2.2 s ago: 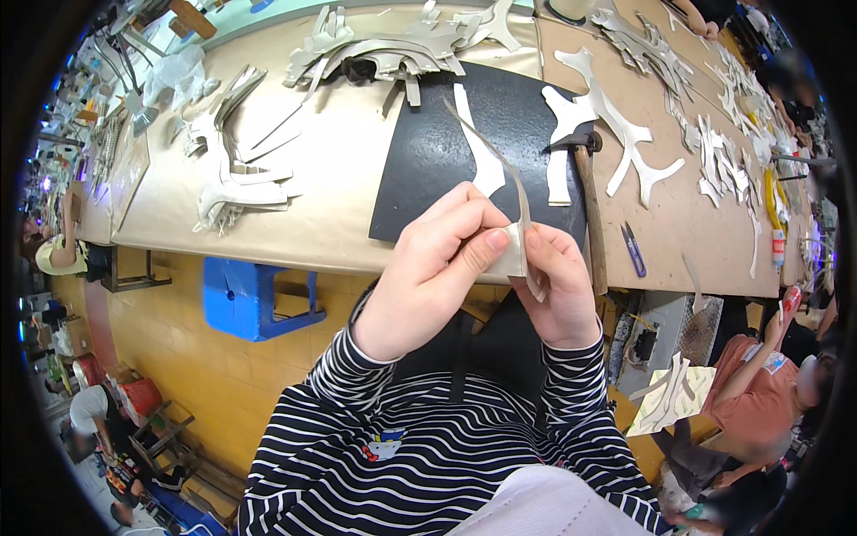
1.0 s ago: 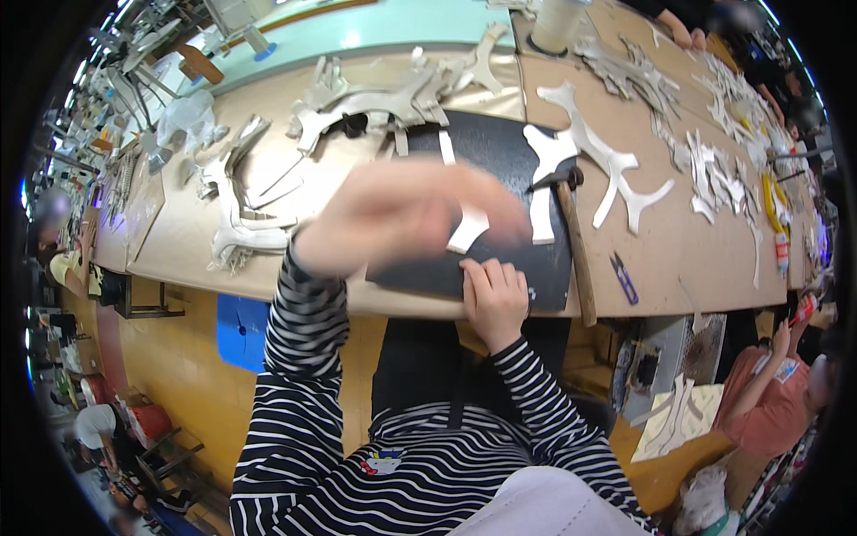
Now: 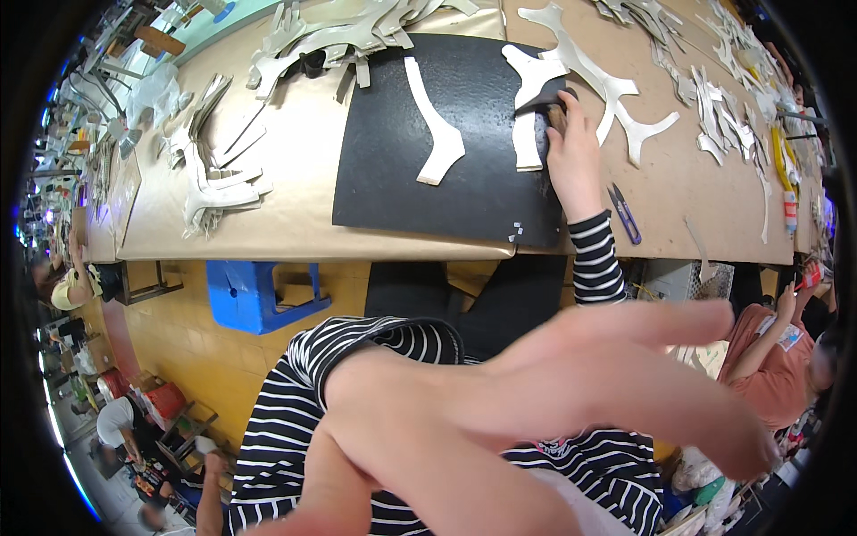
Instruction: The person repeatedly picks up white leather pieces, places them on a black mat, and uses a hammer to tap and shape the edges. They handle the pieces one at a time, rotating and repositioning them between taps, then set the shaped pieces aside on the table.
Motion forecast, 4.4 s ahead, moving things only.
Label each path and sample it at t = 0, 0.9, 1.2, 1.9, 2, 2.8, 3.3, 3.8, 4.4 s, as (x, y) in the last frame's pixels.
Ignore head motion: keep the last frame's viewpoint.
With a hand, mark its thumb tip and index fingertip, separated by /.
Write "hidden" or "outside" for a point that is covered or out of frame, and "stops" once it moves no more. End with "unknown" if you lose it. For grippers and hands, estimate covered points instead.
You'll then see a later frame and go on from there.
hammer with wooden handle: (565, 150) (614, 181) stops
long curved white leather piece: (442, 134) (416, 146) (416, 157) (376, 146) (367, 150) (277, 193) (432, 178) (512, 180) (437, 198)
Y-shaped white leather piece: (529, 91) (508, 99) (543, 120) (439, 157) (450, 157) (355, 156) (329, 174) (338, 174) (348, 132)
left hand: (566, 508)/(686, 376) (395, 190)/(395, 157) (398, 195)/(390, 182) (370, 198)/(375, 179) (363, 198)/(367, 177) (284, 232)/(284, 211) (394, 199)/(393, 170) (418, 190)/(420, 159) (399, 175)/(398, 163)
right hand: (555, 132)/(564, 97) (510, 149)/(539, 106) (525, 160)/(520, 149) (422, 203)/(411, 162) (415, 208)/(404, 175) (430, 119)/(442, 112) (463, 220)/(459, 177) (494, 193)/(499, 188) (441, 188)/(442, 176)

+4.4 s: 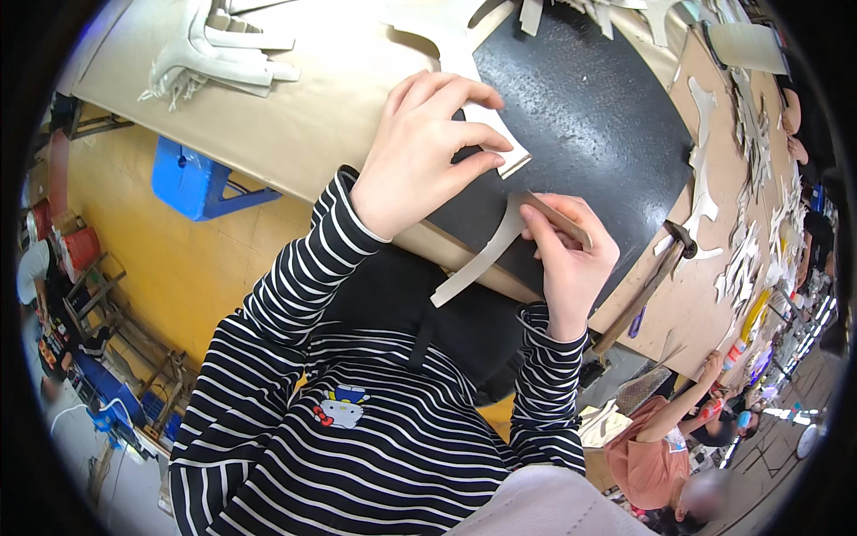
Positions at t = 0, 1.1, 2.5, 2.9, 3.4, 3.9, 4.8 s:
Y-shaped white leather piece: (461, 64) (478, 108) (477, 108) (474, 104) stops
left hand: (488, 159)/(496, 145) (503, 160)/(520, 142) (498, 163)/(520, 140) (483, 166)/(496, 151) (483, 166)/(496, 150) (481, 174)/(499, 152) (479, 176)/(507, 145)

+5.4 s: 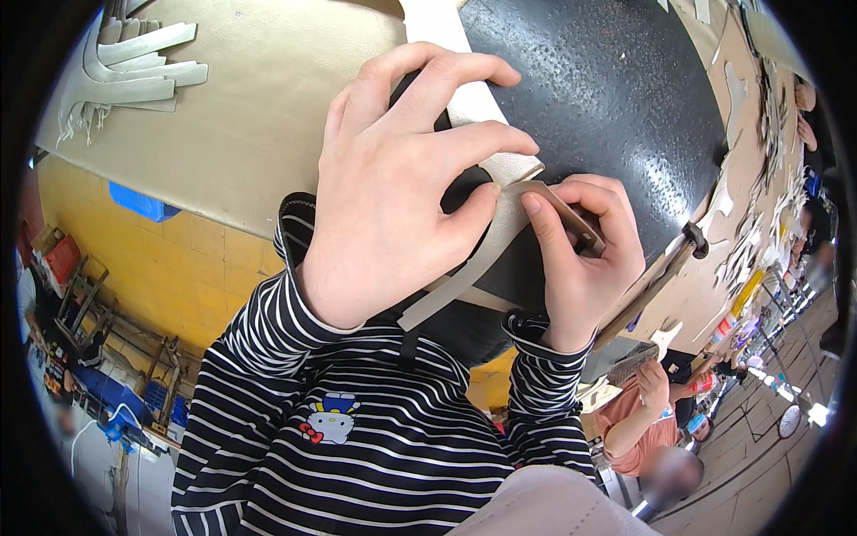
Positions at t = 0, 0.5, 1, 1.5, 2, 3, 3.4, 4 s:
long curved white leather piece: (510, 212) (510, 209) (511, 206) (519, 205) stops
Y-shaped white leather piece: (462, 91) (463, 92) (465, 88) (464, 90) (464, 87) (470, 92) (470, 97) (448, 65)
left hand: (468, 184)/(515, 151) (469, 186)/(512, 149) (474, 185)/(513, 151) (480, 181)/(510, 149) (483, 177)/(507, 149) (497, 170)/(506, 153) (500, 167)/(504, 152) (498, 180)/(512, 162)
right hand: (526, 196)/(550, 193) (527, 193)/(547, 190) (526, 195)/(549, 193) (534, 188)/(549, 183) (535, 185)/(550, 182) (537, 183)/(553, 183) stops

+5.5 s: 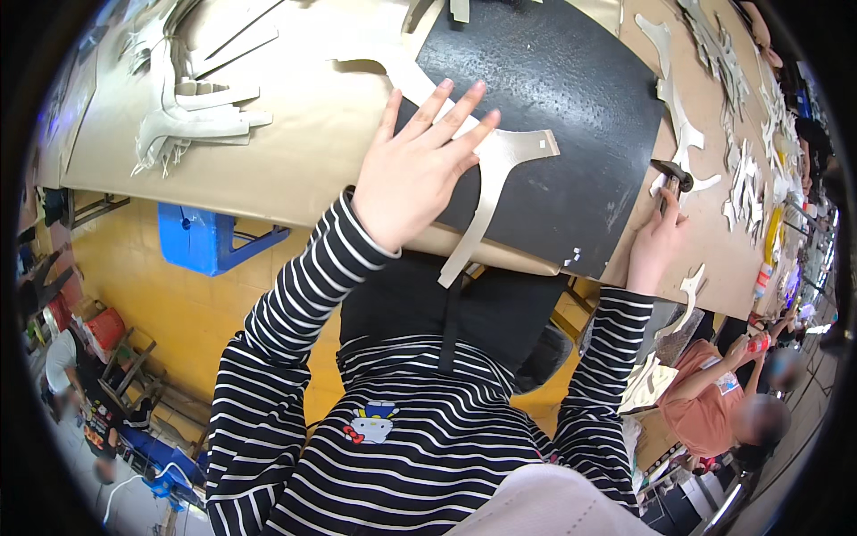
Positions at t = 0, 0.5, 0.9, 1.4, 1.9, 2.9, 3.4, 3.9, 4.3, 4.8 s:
hammer with wooden handle: (666, 201) (737, 224) (708, 185) (541, 167) (637, 182) (651, 223) stops
long curved white leather piece: (499, 158) (499, 158) (499, 158) (499, 158) (499, 158) (559, 88) hidden hidden hidden hidden
Y-shaped white leather piece: (419, 83) (419, 83) (419, 83) (419, 83) (419, 83) (322, 21) hidden hidden hidden hidden
joined branching white leather piece: (679, 117) (679, 117) (679, 117) (679, 117) (679, 117) (679, 117) (679, 117) (674, 120) (671, 108) outside
left hand: (467, 154)/(494, 111) (428, 126)/(445, 112) (432, 125)/(450, 118) (435, 126)/(448, 121) (432, 125)/(448, 120) (456, 48)/(505, 38) outside (627, 84)/(665, 76) (632, 71)/(649, 67) unknown
right hand: (654, 206)/(672, 189) (692, 219)/(715, 185) (621, 180)/(645, 134) (553, 188)/(563, 146) (587, 209)/(603, 164) (565, 190)/(581, 160) (538, 186)/(560, 157) (527, 184)/(551, 154) (515, 180)/(545, 150) (497, 165)/(532, 141)

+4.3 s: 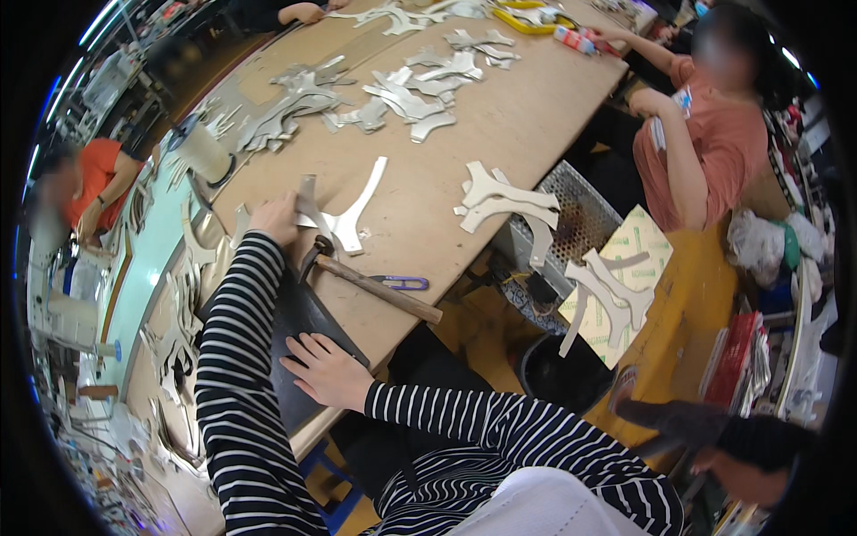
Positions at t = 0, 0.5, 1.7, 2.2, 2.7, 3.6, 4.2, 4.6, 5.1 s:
hammer with wooden handle: (368, 284) (368, 284) (368, 284) (368, 284) (368, 284) (368, 284) (368, 284) (368, 284) (349, 273)
joined branching white leather piece: (305, 208) (175, 241) hidden hidden hidden hidden hidden hidden hidden
joined branching white leather piece: (609, 306) (609, 306) (609, 306) (586, 286) (585, 291) (576, 286) (349, 369) (263, 382) (224, 389)
Y-shaped white leather piece: (621, 288) (621, 288) (621, 288) (600, 274) (597, 282) (595, 272) (383, 342) (291, 348) (311, 331)
Y-shaped white leather piece: hidden hidden hidden hidden hidden hidden (414, 317) (303, 334) (330, 319)
left hand: (289, 223)/(290, 202) (141, 266)/(133, 227) (229, 397)/(226, 371) (234, 405)/(230, 382) (243, 409)/(240, 386) (256, 416)/(256, 399) (349, 394)/(335, 352) (258, 392)/(253, 381) (213, 413)/(194, 417)
right hand: (298, 383)/(286, 357) (290, 386)/(283, 359) (575, 304)/(611, 246) (579, 300)/(608, 248) (579, 299)/(608, 282) (585, 296)/(602, 287) (398, 363)/(391, 331) (286, 379)/(278, 358) (324, 277)/(327, 244)

